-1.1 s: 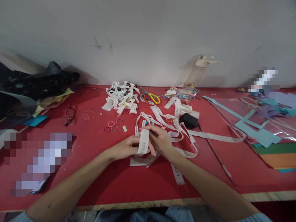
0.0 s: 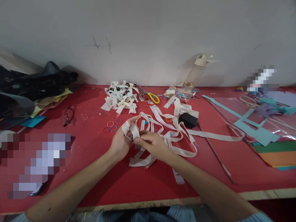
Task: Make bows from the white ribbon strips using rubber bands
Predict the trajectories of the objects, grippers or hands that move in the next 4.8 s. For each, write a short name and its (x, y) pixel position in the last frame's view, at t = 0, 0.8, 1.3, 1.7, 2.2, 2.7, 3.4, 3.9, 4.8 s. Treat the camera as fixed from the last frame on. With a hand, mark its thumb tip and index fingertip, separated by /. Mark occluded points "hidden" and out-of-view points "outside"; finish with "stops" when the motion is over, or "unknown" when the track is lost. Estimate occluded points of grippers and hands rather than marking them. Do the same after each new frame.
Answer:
white printed ribbon strip: (132, 131) (135, 134) (144, 160) (138, 143) (140, 135) (140, 133) (142, 136) (135, 129) (135, 145)
left hand: (131, 121)/(139, 117) (137, 121)/(143, 127) (147, 147)/(143, 151) (147, 142)/(145, 155) (140, 136)/(147, 129) (138, 135)/(147, 125) (142, 139)/(143, 137) (134, 132)/(137, 126) (137, 139)/(137, 143)
right hand: (136, 138)/(142, 148) (137, 146)/(140, 154) (148, 147)/(135, 143) (142, 136)/(138, 137) (142, 138)/(143, 141) (145, 147)/(141, 133) (143, 149)/(141, 120) (140, 137)/(142, 126) (132, 156)/(130, 136)

